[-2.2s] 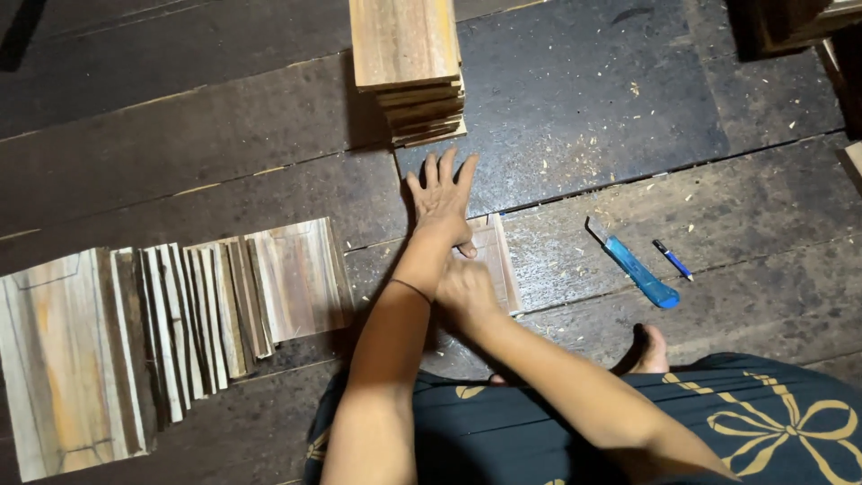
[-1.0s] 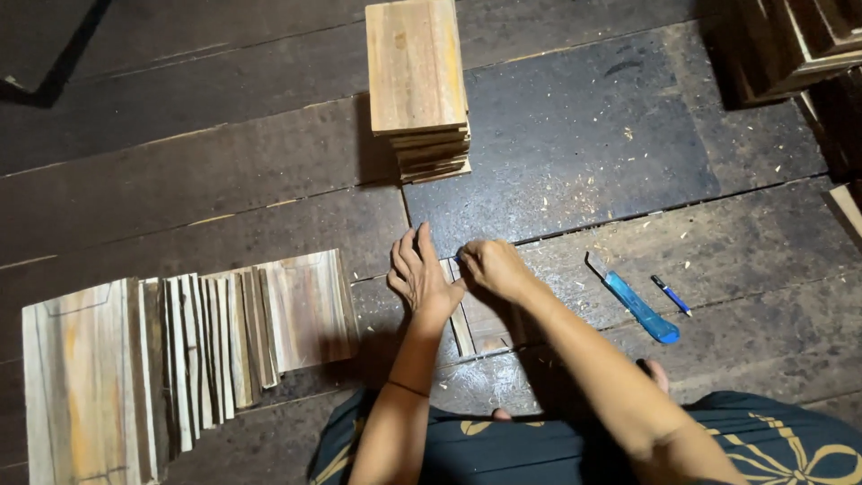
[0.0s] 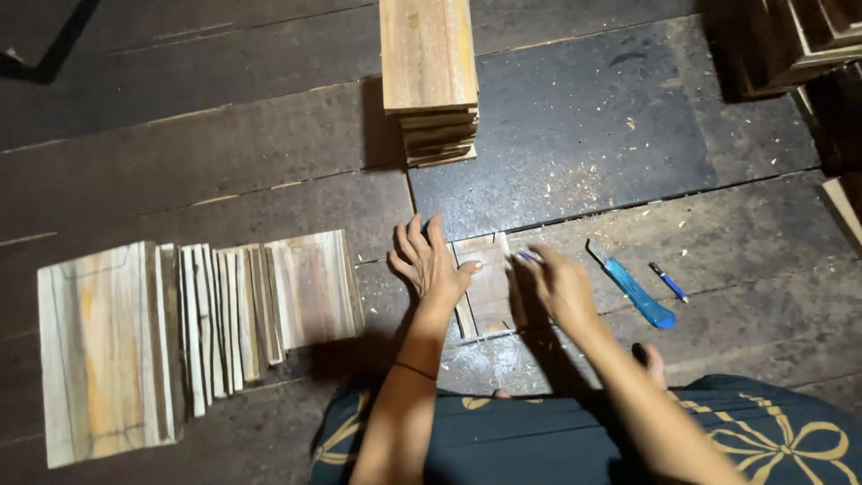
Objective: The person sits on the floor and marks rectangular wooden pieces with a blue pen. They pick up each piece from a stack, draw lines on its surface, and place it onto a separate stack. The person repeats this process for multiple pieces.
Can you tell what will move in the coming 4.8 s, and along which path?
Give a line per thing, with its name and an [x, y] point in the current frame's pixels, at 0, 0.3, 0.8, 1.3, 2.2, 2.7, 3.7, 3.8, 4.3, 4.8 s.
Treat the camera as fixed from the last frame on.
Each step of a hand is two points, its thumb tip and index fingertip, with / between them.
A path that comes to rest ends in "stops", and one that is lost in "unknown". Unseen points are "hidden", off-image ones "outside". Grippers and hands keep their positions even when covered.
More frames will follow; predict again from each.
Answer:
blue pen: [529, 256] [510, 333] [495, 331] [495, 332] [509, 243] hidden hidden hidden [518, 268] [543, 282]
thin brown notched template: [485, 284] [488, 288] [486, 285] [487, 285] [489, 287] [487, 283] [493, 279] [495, 286] [497, 285] [575, 287]
left hand: [473, 268]/[438, 217] [476, 277]/[473, 274] [482, 303]/[476, 270] [483, 303]/[476, 269] [480, 302]/[475, 269] [479, 298]/[475, 269] [479, 270]/[483, 213] [482, 270]/[485, 214] [494, 342]/[469, 311] [471, 321]/[451, 295]
right hand: [530, 266]/[529, 250] [515, 343]/[512, 332] [498, 341]/[494, 330] [504, 348]/[498, 335] [516, 247]/[510, 245] [529, 365]/[528, 367] [469, 315]/[464, 296] [484, 368]/[482, 356] [486, 302]/[507, 269] [517, 307]/[529, 280]

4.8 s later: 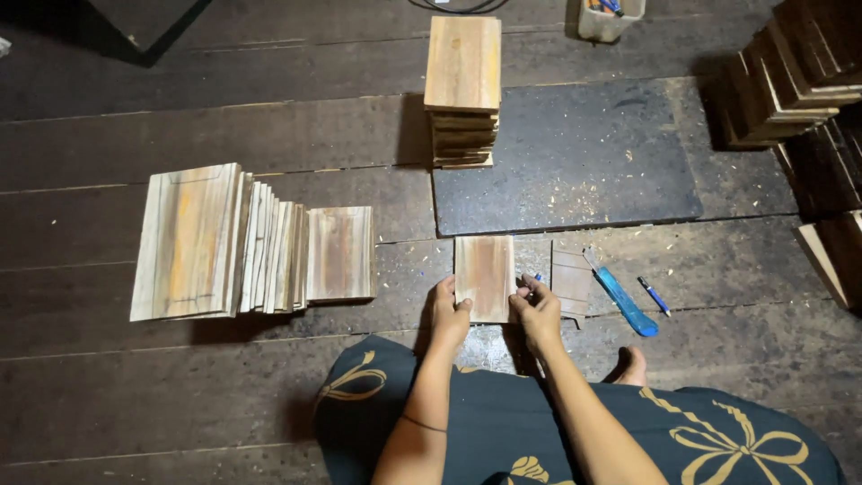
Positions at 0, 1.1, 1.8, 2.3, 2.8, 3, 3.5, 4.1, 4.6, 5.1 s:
blue pen: [536, 279] [407, 229] [500, 69] hidden hidden hidden hidden [520, 298] [573, 273] hidden
reddish rectangular wooden piece: [483, 279] [355, 239] [334, 252] stops
pale rectangular wooden piece: [463, 62] [463, 62] [459, 57] [525, 94] [553, 197] [508, 258] [544, 265] [483, 290] [504, 276] [520, 275]
left hand: [468, 302]/[453, 280] [437, 261]/[437, 260] [474, 277]/[470, 269] [461, 281]/[459, 272] [445, 268]/[440, 265] [546, 368]/[555, 302] [472, 271]/[471, 250] [460, 292]/[454, 279] [479, 291]/[473, 267] [458, 269]/[455, 258]
right hand: [511, 298]/[524, 276] [381, 260]/[389, 238] [415, 105]/[488, 59] [577, 117]/[555, 105] [622, 230]/[572, 210] [560, 283]/[536, 276] [597, 290]/[561, 284] [489, 338]/[507, 302] [548, 290]/[555, 274] [552, 299]/[560, 278]

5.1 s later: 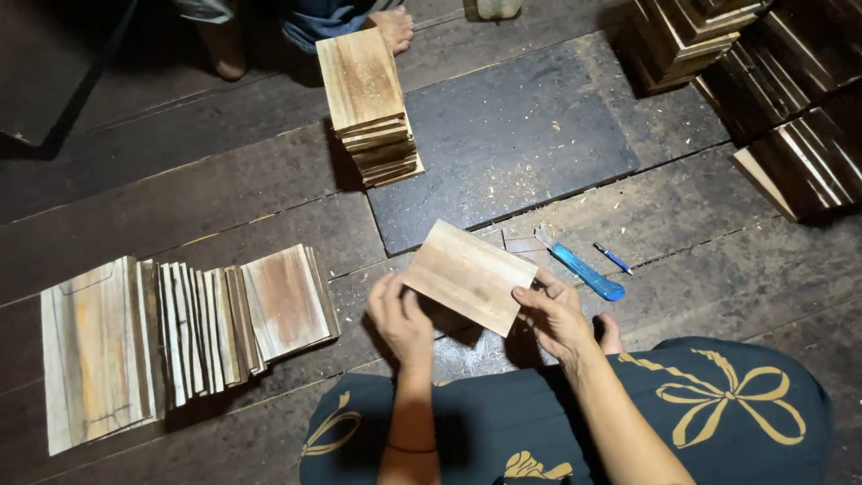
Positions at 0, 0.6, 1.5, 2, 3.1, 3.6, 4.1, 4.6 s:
blue pen: hidden hidden [444, 342] [559, 271] [514, 281] [577, 262] [570, 264] [556, 270]
thin brown notched template: [524, 247] [524, 247] [524, 247] [524, 247] [524, 247] [530, 265] [529, 268] [508, 276]
pale rectangular wooden piece: [470, 278] [464, 285] [446, 319] [446, 307] [430, 295] [441, 294] [442, 293] [445, 285]
left hand: [409, 287]/[403, 276] [430, 286]/[398, 269] [376, 290]/[377, 279] [465, 369]/[429, 291] [424, 291]/[406, 289] [443, 329]/[406, 287] [468, 355]/[436, 285] [475, 327]/[426, 267]
right hand: [510, 292]/[515, 267] [502, 304]/[508, 269] [454, 359]/[444, 351] [540, 296]/[548, 276] [495, 308]/[492, 294] [524, 296]/[563, 262] [516, 303]/[556, 264] [505, 317]/[545, 273]

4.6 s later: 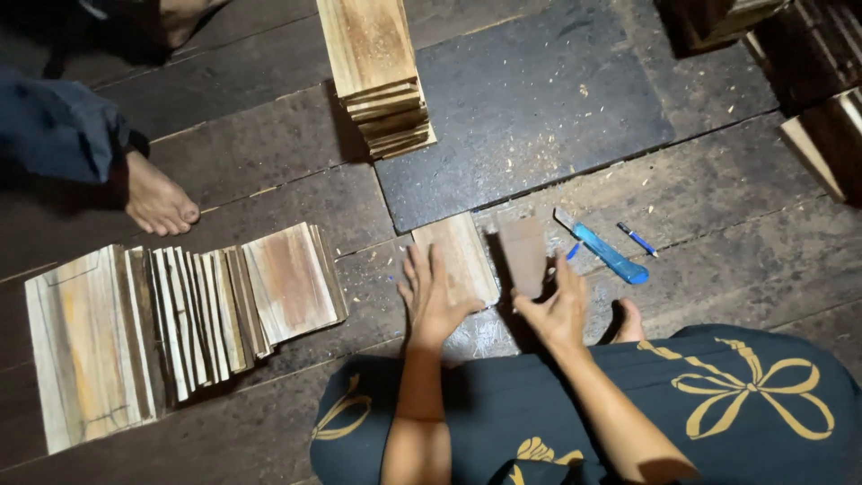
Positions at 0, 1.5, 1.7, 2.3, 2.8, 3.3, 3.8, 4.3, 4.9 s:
blue pen: [574, 251] [498, 263] [515, 258] [481, 261] [480, 261] [478, 261] [517, 264] stops
thin brown notched template: [523, 256] [454, 264] stops
left hand: [486, 309]/[435, 245] [471, 320]/[427, 256] [437, 301]/[405, 264] [470, 312]/[440, 262] [469, 302]/[438, 259] [471, 301]/[440, 258] [476, 324]/[434, 259] [474, 322]/[439, 271] [467, 301]/[457, 274]
right hand: [518, 298]/[562, 253] [490, 285]/[483, 274] [526, 272]/[522, 251] [492, 274]/[485, 256] [493, 272]/[485, 256] [489, 273]/[482, 258] [525, 274]/[522, 256] stops

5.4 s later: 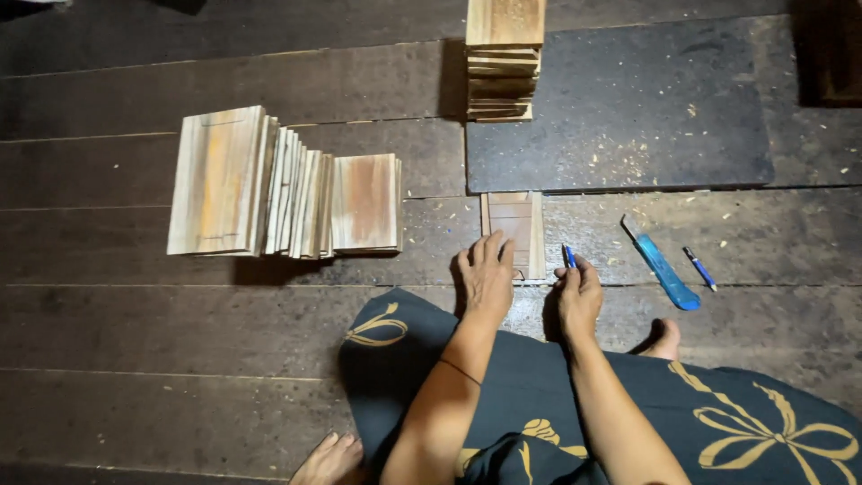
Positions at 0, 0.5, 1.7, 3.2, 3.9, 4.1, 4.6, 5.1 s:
blue pen: [570, 257] [563, 255] [541, 204] hidden hidden [529, 293] hidden hidden
left hand: [515, 273]/[511, 244] [519, 273]/[511, 239] [522, 273]/[513, 234] [520, 271]/[512, 237] [521, 269]/[512, 237] [504, 250]/[511, 245] [508, 225]/[527, 170] [507, 224]/[542, 138]
right hand: [575, 269]/[575, 256] [569, 267]/[567, 259] [546, 211]/[543, 204] [547, 234]/[547, 240] [548, 318]/[548, 320] [540, 306]/[533, 289] [484, 269]/[487, 256] [478, 252]/[483, 252]

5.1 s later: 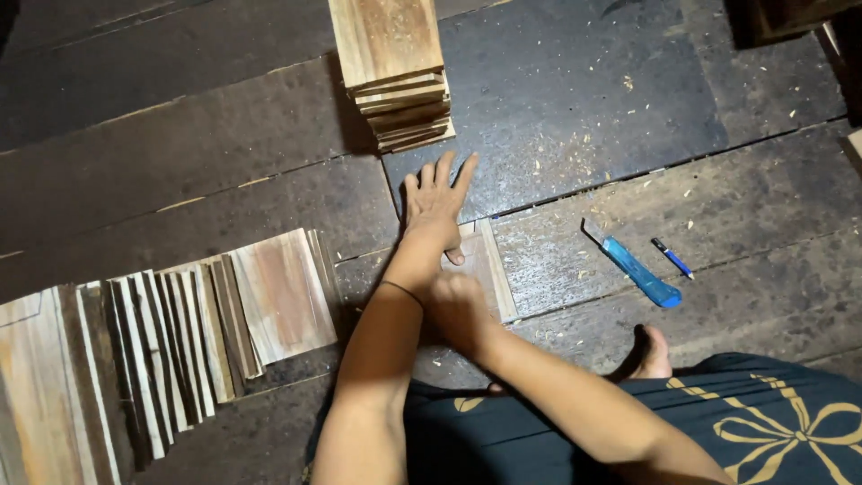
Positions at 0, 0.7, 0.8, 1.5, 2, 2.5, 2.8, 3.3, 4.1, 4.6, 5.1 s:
blue pen: hidden hidden hidden hidden hidden hidden [509, 333] [504, 246] [504, 238] [456, 235] hidden
left hand: [457, 265]/[471, 157] [460, 260]/[472, 149] [460, 265]/[468, 152] [459, 264]/[469, 158] [462, 261]/[465, 155] [461, 267]/[463, 156] [464, 262]/[449, 166] [485, 320]/[471, 275] stops
right hand: [434, 298]/[439, 297] [456, 329]/[449, 322] [433, 317]/[434, 306] [413, 263]/[418, 264] [459, 344]/[457, 325] [435, 309]/[437, 309] [520, 353]/[519, 332] [518, 256]/[507, 246] [516, 245]/[504, 238] [466, 239]/[462, 234] [452, 234]/[452, 236]

